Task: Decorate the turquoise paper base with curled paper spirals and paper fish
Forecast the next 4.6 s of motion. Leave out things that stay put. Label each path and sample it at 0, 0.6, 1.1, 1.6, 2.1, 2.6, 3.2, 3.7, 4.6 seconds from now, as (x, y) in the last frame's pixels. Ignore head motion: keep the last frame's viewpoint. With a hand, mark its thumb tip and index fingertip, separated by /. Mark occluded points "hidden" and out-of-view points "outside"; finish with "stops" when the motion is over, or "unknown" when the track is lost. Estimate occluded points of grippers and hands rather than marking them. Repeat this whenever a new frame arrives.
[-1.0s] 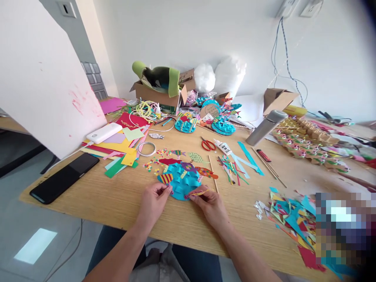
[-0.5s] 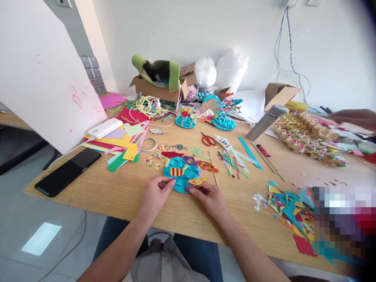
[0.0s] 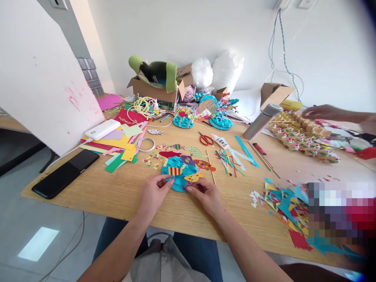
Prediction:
turquoise paper strip: (247, 151) (247, 151) (247, 151) (242, 144) (231, 158) (231, 158) hidden hidden hidden
right hand: (186, 188)/(188, 187) (187, 186)/(187, 187) (205, 183)/(200, 178) (238, 148)/(241, 147) (228, 148)/(228, 146) (229, 147)/(230, 145) (216, 144)/(215, 146) (264, 193)/(270, 199) (210, 195)/(209, 199)

